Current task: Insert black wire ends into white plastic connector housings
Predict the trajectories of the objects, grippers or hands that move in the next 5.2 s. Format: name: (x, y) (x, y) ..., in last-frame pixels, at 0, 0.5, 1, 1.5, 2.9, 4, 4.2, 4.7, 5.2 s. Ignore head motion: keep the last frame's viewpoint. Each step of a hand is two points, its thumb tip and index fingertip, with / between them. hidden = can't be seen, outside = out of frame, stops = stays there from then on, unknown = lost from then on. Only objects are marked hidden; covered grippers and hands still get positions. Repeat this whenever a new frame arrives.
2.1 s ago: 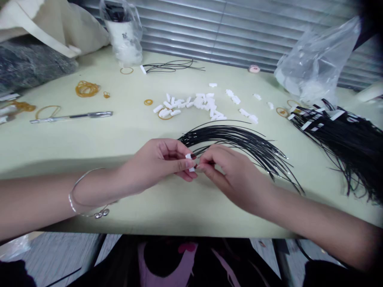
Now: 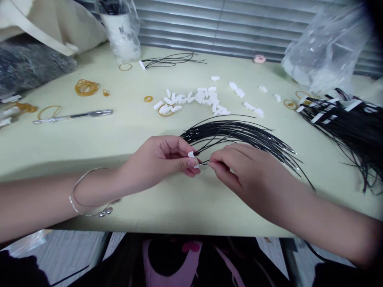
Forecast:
white plastic connector housing: (193, 160) (194, 162) (193, 159) (194, 161) (190, 152) (192, 157) (191, 161) (200, 211) (193, 176)
thin black wire: (208, 163) (204, 166) (209, 165) (205, 165) (212, 156) (201, 161) (198, 165) hidden hidden
left hand: (200, 161)/(195, 160) (204, 164)/(197, 162) (202, 162)/(196, 160) (202, 164)/(197, 160) (197, 153)/(192, 151) (201, 159)/(193, 156) (203, 163)/(195, 161) (195, 229)/(193, 237) (203, 190)/(202, 169)
right hand: (217, 166)/(216, 170) (211, 165)/(212, 172) (219, 165)/(222, 173) (212, 164)/(214, 173) (223, 155)/(220, 158) (205, 159)/(205, 163) (200, 164)/(203, 168) (259, 123)/(254, 127) (265, 176)/(249, 140)

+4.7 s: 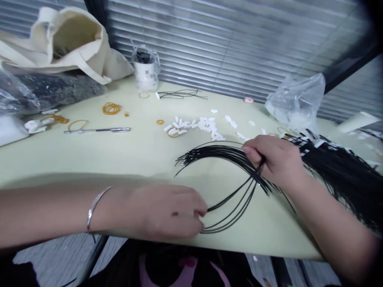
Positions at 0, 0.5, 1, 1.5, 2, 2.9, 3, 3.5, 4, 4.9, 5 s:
white plastic connector housing: (200, 218) (195, 189) (198, 189) (196, 184) (200, 200) (199, 188) (197, 180) (195, 174) (195, 176) (199, 187) (199, 186)
thin black wire: hidden hidden hidden hidden hidden (203, 154) (208, 149) (221, 167) (214, 171) hidden hidden
left hand: (196, 233)/(193, 242) (203, 201)/(202, 184) (202, 194)/(208, 187) (202, 187)/(205, 180) (203, 205)/(207, 201) (202, 191)/(206, 185) (202, 181)/(203, 175) (200, 175)/(200, 168) (199, 177)/(199, 170) (201, 191)/(206, 185) (201, 191)/(206, 185)
right hand: (246, 151)/(243, 154) (253, 194)/(240, 164) (208, 148)/(207, 152) (218, 163)/(218, 167) (207, 154)/(207, 155) (208, 153)/(205, 156) (214, 150)/(210, 152) (213, 169)/(212, 173) (210, 171)/(208, 174) (207, 155)/(206, 157) (205, 155)/(205, 158)

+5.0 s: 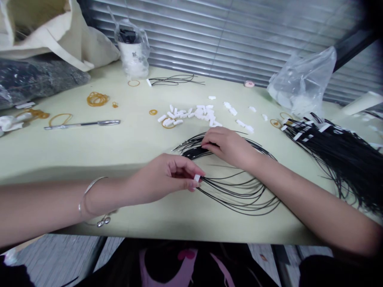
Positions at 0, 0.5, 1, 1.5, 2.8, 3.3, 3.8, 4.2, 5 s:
white plastic connector housing: (196, 180) (192, 165) (192, 166) (191, 169) (192, 165) (192, 169) (193, 171) (192, 163) (193, 165)
thin black wire: (201, 145) (211, 152) (203, 159) (198, 161) (215, 159) (200, 160) hidden hidden hidden
thin black wire: hidden hidden hidden hidden hidden hidden (198, 131) (214, 169) (210, 168)
left hand: (199, 185)/(204, 178) (195, 166)/(197, 160) (196, 166)/(195, 159) (195, 169)/(196, 162) (196, 165)/(197, 158) (197, 168)/(198, 162) (199, 172)/(203, 165) (195, 164)/(198, 156) (196, 165)/(198, 157)
right hand: (203, 146)/(203, 149) (217, 151)/(219, 157) (207, 160)/(208, 164) (202, 164)/(202, 168) (211, 160)/(211, 164) (203, 158)/(203, 163) (203, 129)/(200, 132) (222, 168)/(221, 173) (216, 169)/(217, 175)

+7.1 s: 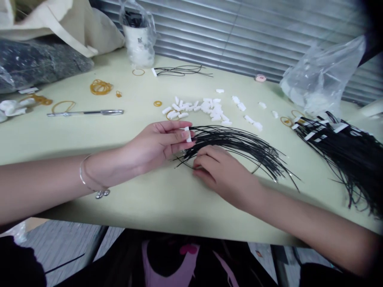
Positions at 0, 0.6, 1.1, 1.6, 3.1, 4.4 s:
white plastic connector housing: (188, 135) (194, 150) (196, 157) stops
thin black wire: (193, 168) (211, 175) (209, 162) (208, 162) (205, 161) (202, 159)
left hand: (188, 134)/(192, 126) (197, 151)/(199, 142) (200, 158)/(200, 150) (198, 155)/(199, 148) (199, 157)/(199, 144) (197, 157)/(191, 147)
right hand: (199, 170)/(199, 169) (217, 176)/(218, 184) (217, 164)/(215, 167) (221, 168)/(213, 167) (211, 168)/(210, 171) (207, 164)/(206, 166)

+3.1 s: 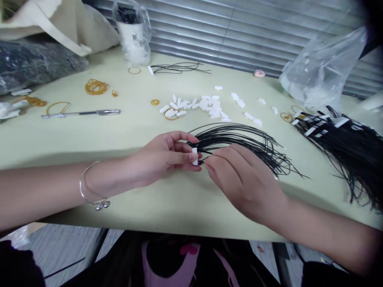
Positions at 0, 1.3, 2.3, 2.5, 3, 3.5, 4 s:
white plastic connector housing: (195, 156) (193, 154) (186, 133) (188, 137) (190, 143) (190, 143) (190, 147)
thin black wire: hidden hidden (200, 149) (214, 145) (227, 147) (212, 153) (198, 153)
left hand: (198, 156)/(197, 143) (196, 155)/(189, 146) (185, 133)/(179, 124) (188, 139)/(182, 130) (192, 144)/(184, 136) (193, 145)/(181, 138) (194, 147)/(180, 142)
right hand: (210, 167)/(209, 170) (206, 162)/(205, 165) (210, 154)/(205, 155) (223, 150)/(217, 150) (222, 149)/(220, 154) (207, 155)/(206, 156) (204, 154)/(202, 157)

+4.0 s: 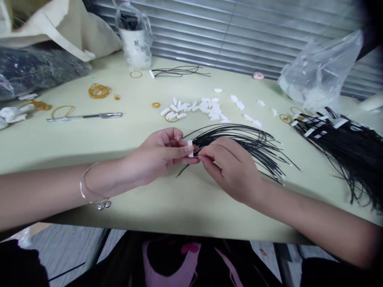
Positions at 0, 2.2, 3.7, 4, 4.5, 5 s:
white plastic connector housing: hidden hidden (191, 160) (190, 185) (187, 175) (187, 172)
thin black wire: hidden hidden hidden (200, 156) (213, 152) (204, 164)
left hand: (193, 149)/(180, 143) (184, 126)/(183, 124) (196, 163)/(198, 159) (194, 187)/(194, 182) (191, 178)/(194, 176) (192, 171)/(195, 173)

